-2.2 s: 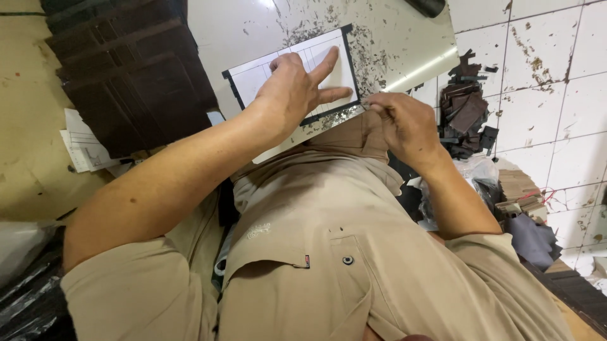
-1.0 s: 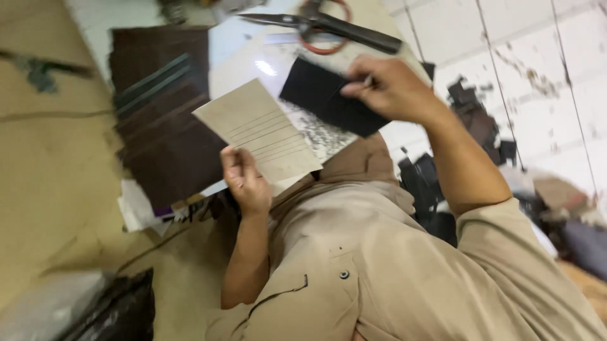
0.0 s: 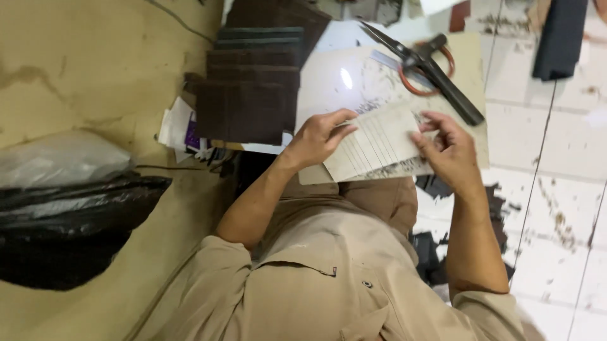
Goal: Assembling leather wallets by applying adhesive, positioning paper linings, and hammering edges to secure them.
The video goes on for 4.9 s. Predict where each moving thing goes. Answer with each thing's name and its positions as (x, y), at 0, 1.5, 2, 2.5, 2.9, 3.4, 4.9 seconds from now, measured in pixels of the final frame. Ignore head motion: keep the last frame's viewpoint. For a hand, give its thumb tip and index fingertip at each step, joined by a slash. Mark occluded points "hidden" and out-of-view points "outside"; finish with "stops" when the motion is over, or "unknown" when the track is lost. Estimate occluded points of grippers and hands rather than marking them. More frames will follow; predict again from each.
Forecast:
white lined paper template: (374, 141) (332, 34) (324, 40) stops
brown leather wallet: (242, 114) (242, 114) (278, 134) (355, 157) (356, 157) (346, 140) (350, 144)
black hammer: (448, 87) (448, 87) (448, 87) (448, 87) (448, 87) (448, 87) (378, 124)
thin yellow stick: hidden hidden (329, 75) (351, 64) stops
right hand: (416, 138)/(424, 118) (360, 69)/(365, 61) (322, 77)/(323, 64) (377, 95)/(378, 85) (460, 134)/(486, 130) (455, 131)/(477, 130) (375, 124)/(374, 110)

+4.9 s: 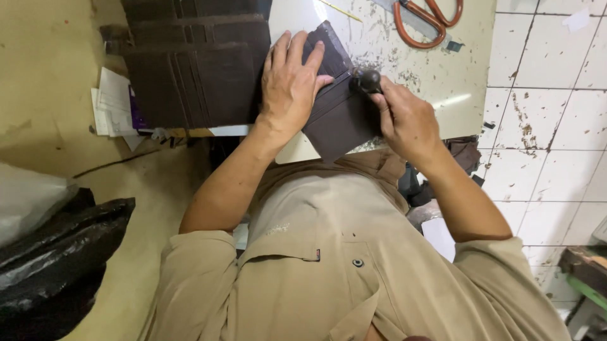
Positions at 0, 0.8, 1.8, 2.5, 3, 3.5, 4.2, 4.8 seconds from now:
brown leather wallet: (334, 99) (341, 101) (354, 120) (352, 118) (352, 122) (346, 118) (344, 116) (342, 114)
black hammer: (379, 95) (455, 35) (454, 46) stops
left hand: (332, 80)/(320, 42) (314, 67)/(304, 59) (320, 96)/(301, 67) (322, 95)/(301, 52) (323, 94)/(315, 61) (337, 99)/(324, 66) (342, 99)/(339, 73) (364, 118)/(349, 75)
right hand: (377, 97)/(373, 76) (435, 25)/(450, 3) (310, 60)/(302, 50) (320, 70)/(312, 54) (331, 74)/(324, 67) (346, 79)/(337, 72) (361, 84)/(351, 79) (367, 94)/(358, 83)

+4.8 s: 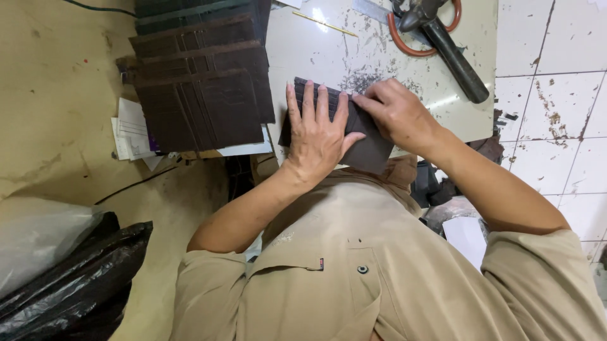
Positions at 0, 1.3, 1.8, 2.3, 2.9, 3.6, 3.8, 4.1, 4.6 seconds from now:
black hammer: (451, 54) (451, 54) (451, 54) (451, 54) (433, 34) (424, 130) (414, 125) (406, 124) (398, 120)
left hand: (363, 133)/(344, 94) (370, 132)/(372, 103) (375, 134)/(381, 110) (386, 132)/(398, 114) (373, 148)/(376, 126) (369, 150)/(369, 127) (369, 150)/(369, 127) (369, 151)/(369, 128) (365, 154)/(368, 127)
right hand: (365, 110)/(356, 99) (396, 118)/(383, 109) (407, 124)/(397, 115) (414, 128)/(410, 120) (430, 44)/(446, 10) (421, 134)/(427, 111) (411, 132)/(414, 107) (404, 129)/(405, 102) (391, 124)/(394, 95)

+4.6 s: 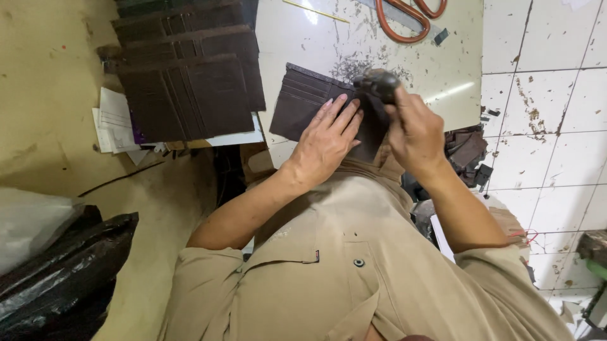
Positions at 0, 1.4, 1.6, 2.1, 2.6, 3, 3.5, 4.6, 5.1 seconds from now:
brown leather wallet: (329, 112) (326, 115) (326, 115) (324, 115) (330, 115) (332, 114) (339, 115) (335, 109) (350, 124)
black hammer: (392, 104) (337, 88) (327, 85) (320, 81) (355, 91) (390, 103) (428, 119) (443, 9) (443, 9)
thin yellow stick: (316, 11) (316, 11) (316, 11) (316, 11) (316, 11) (316, 11) (316, 11) outside (418, 28)
left hand: (360, 140)/(363, 112) (358, 146)/(356, 121) (359, 146)/(356, 124) (358, 147)/(358, 122) (354, 148)/(362, 115) (358, 145)/(363, 115) (363, 131)/(366, 107) (370, 87)/(360, 71) outside
right hand: (386, 107)/(389, 77) (335, 89)/(331, 62) (327, 85)/(322, 59) (315, 81)/(307, 54) (352, 91)/(351, 62) (388, 104)/(390, 79) (422, 121)/(427, 98) (332, 6)/outside (435, 29)/(418, 35)

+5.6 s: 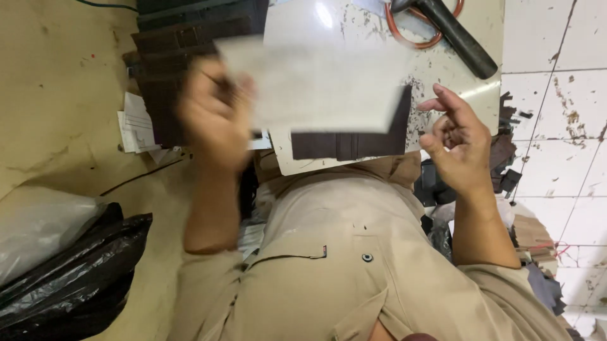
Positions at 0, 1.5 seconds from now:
white lined paper template: (315, 85) (351, 108)
left hand: (250, 73)/(242, 77) (323, 148)/(314, 90)
right hand: (423, 133)/(440, 91) (395, 114)/(415, 85)

